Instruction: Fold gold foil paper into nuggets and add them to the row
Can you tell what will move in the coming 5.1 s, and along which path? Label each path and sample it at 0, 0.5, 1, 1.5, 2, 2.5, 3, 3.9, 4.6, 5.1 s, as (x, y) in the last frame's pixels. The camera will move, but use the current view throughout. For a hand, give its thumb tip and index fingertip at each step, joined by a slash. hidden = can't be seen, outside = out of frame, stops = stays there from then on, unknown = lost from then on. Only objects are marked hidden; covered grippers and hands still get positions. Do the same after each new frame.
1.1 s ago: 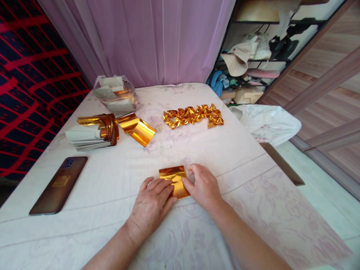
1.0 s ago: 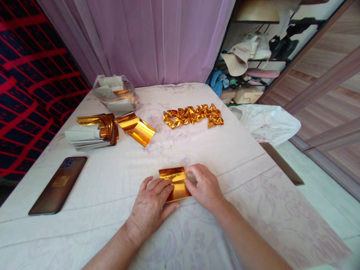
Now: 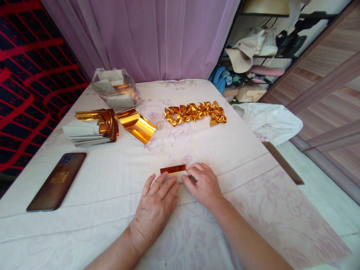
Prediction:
gold foil paper sheet: (174, 173) (173, 172) (173, 172) (173, 172) (173, 172) (173, 172) (173, 172) (175, 170) (178, 175) (179, 178)
left hand: (176, 194)/(179, 184) (184, 205)/(182, 185) (184, 204)/(183, 185) (183, 204)/(183, 185) (183, 204)/(182, 184) (172, 198)/(171, 187) (166, 194)/(166, 190) (166, 187)/(164, 179) (165, 185)/(168, 173) (166, 186)/(170, 187)
right hand: (185, 174)/(187, 179) (186, 174)/(187, 179) (186, 174)/(187, 176) (185, 174)/(185, 173) (184, 178)/(185, 174) (189, 178)/(185, 174) (187, 179)/(184, 175) (192, 173)/(184, 167) (196, 172)/(188, 164) (193, 177)/(186, 168)

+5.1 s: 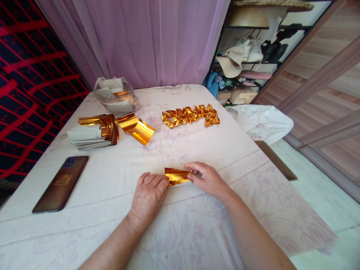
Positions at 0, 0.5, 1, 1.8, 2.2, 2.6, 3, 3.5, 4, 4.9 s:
gold foil paper sheet: (177, 177) (178, 178) (167, 172) (174, 174) (176, 181) (176, 181) (175, 181) (173, 178) (174, 177) (171, 176)
left hand: (165, 185)/(169, 185) (178, 195)/(176, 180) (170, 185)/(172, 177) (168, 188)/(172, 182) (178, 202)/(177, 184) (179, 201)/(178, 184) (173, 197)/(177, 185) (167, 187)/(170, 184) (172, 193)/(176, 183) (183, 206)/(178, 184)
right hand: (190, 175)/(183, 167) (190, 174)/(185, 167) (177, 188)/(168, 183) (181, 173)/(184, 180) (192, 189)/(182, 181) (189, 192)/(178, 184) (189, 188)/(180, 185) (183, 181)/(183, 183) (182, 178)/(184, 181) (184, 176)/(182, 172)

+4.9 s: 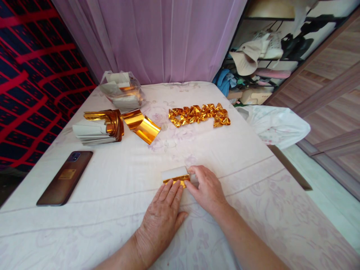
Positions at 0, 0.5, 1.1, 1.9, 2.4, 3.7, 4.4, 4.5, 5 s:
gold foil paper sheet: (175, 177) (175, 176) (176, 178) (175, 180) (173, 181) (174, 183) stops
left hand: (187, 211)/(183, 187) (186, 210)/(182, 187) (177, 208)/(176, 191) (166, 208)/(169, 195) (162, 202)/(167, 197) (167, 194)/(167, 194) (166, 193)/(165, 195) (165, 193)/(165, 195) (165, 191)/(165, 187)
right hand: (189, 179)/(188, 174) (187, 179)/(187, 179) (186, 182)/(185, 178) (192, 177)/(185, 176) (186, 201)/(180, 182) (175, 191)/(175, 194) (177, 188)/(177, 194) (177, 188)/(178, 194) (177, 188)/(177, 191)

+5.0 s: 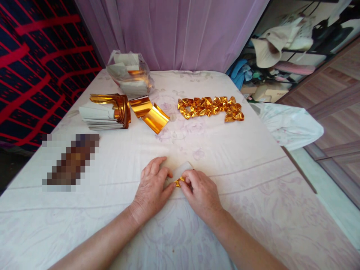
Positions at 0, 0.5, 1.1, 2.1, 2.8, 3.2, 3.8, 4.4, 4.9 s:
left hand: (171, 182)/(171, 178) (170, 181)/(171, 174) (169, 181)/(170, 174) (180, 192)/(176, 182) (172, 178)/(173, 175) (172, 180)/(170, 175) (171, 180)/(170, 175) (174, 178)/(169, 177) (177, 179)/(169, 178)
right hand: (184, 179)/(184, 183) (185, 184)/(184, 184) (181, 183)/(184, 184) (204, 183)/(191, 178) (189, 182)/(183, 177) (179, 187)/(178, 187) (182, 179)/(184, 182) stops

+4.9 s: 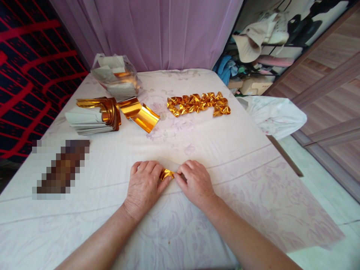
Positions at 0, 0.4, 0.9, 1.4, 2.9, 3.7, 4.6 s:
left hand: (170, 176)/(162, 175) (169, 175)/(162, 176) (166, 175)/(162, 174) (166, 176)/(163, 174) (168, 177)/(167, 176) (165, 172)/(165, 168) (163, 172)/(170, 166)
right hand: (176, 173)/(179, 177) (174, 174)/(179, 176) (183, 172)/(178, 174) (177, 180)/(169, 178) (178, 172)/(176, 175) (180, 167)/(180, 169) (184, 169)/(178, 170)

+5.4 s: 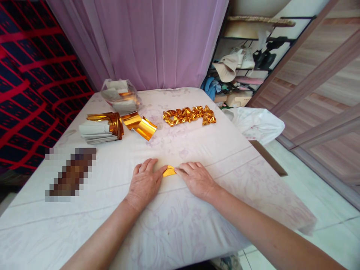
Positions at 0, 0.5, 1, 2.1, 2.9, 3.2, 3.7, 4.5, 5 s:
left hand: (161, 174)/(167, 167) (161, 172)/(168, 168) (165, 171)/(172, 167) (167, 176)/(169, 176) (169, 182)/(170, 178) (169, 181)/(170, 177) (169, 182)/(170, 178) (169, 183)/(170, 178) (165, 183)/(172, 170)
right hand: (182, 175)/(173, 170) (187, 170)/(181, 166) (187, 172)/(176, 166) (179, 176)/(173, 177) (176, 178)/(176, 181) (176, 178)/(176, 180) (175, 177)/(176, 179) (179, 174)/(176, 177) (191, 170)/(181, 166)

